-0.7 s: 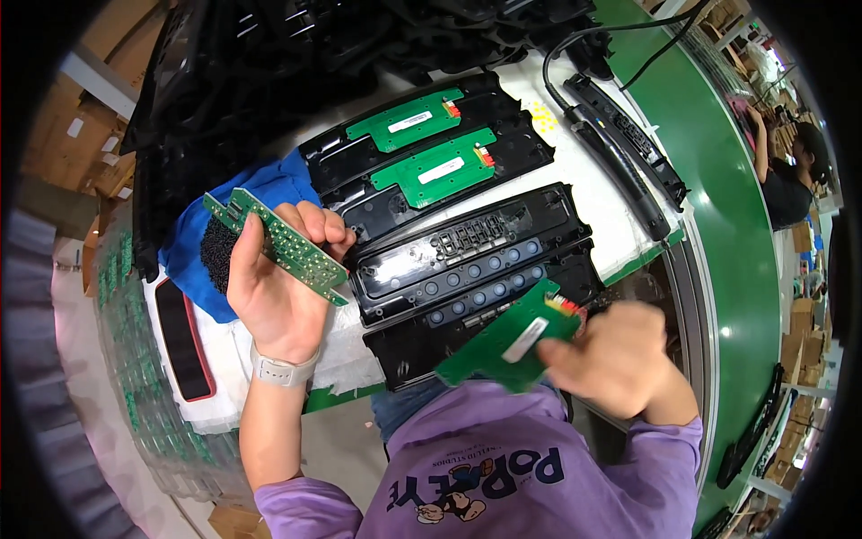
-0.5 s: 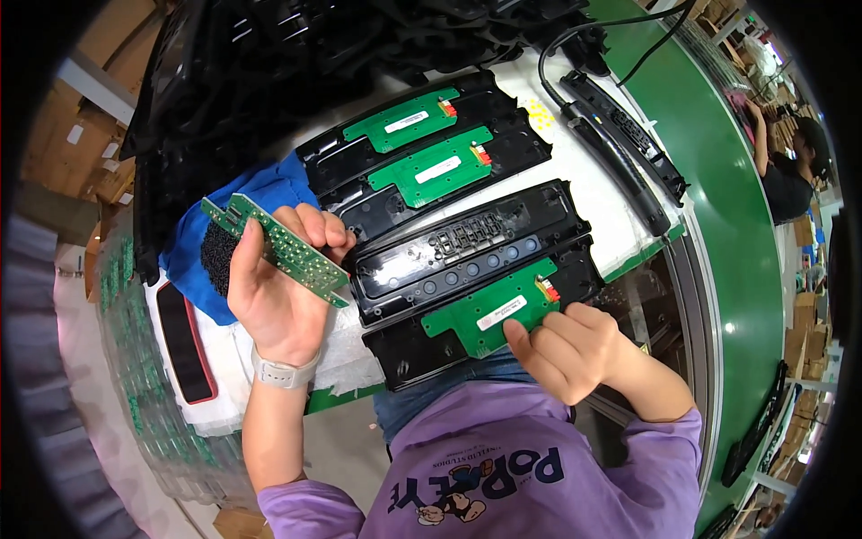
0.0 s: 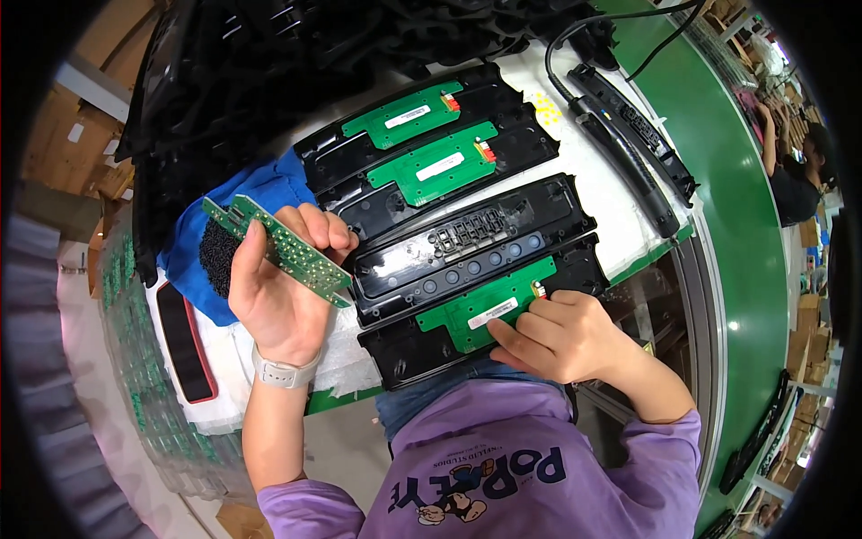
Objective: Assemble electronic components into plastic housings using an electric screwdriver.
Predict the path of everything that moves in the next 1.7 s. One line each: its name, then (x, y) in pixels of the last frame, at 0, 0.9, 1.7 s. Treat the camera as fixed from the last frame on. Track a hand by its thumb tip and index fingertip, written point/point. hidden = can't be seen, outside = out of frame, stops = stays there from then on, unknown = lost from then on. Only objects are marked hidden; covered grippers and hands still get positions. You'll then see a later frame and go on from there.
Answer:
green circuit board: (283, 251) (420, 204) (473, 248)
left hand: (246, 220)/(293, 255) (349, 252)/(355, 216) (456, 360)/(436, 292)
right hand: (504, 346)/(500, 324) (485, 217)/(458, 180) (490, 239)/(461, 203)

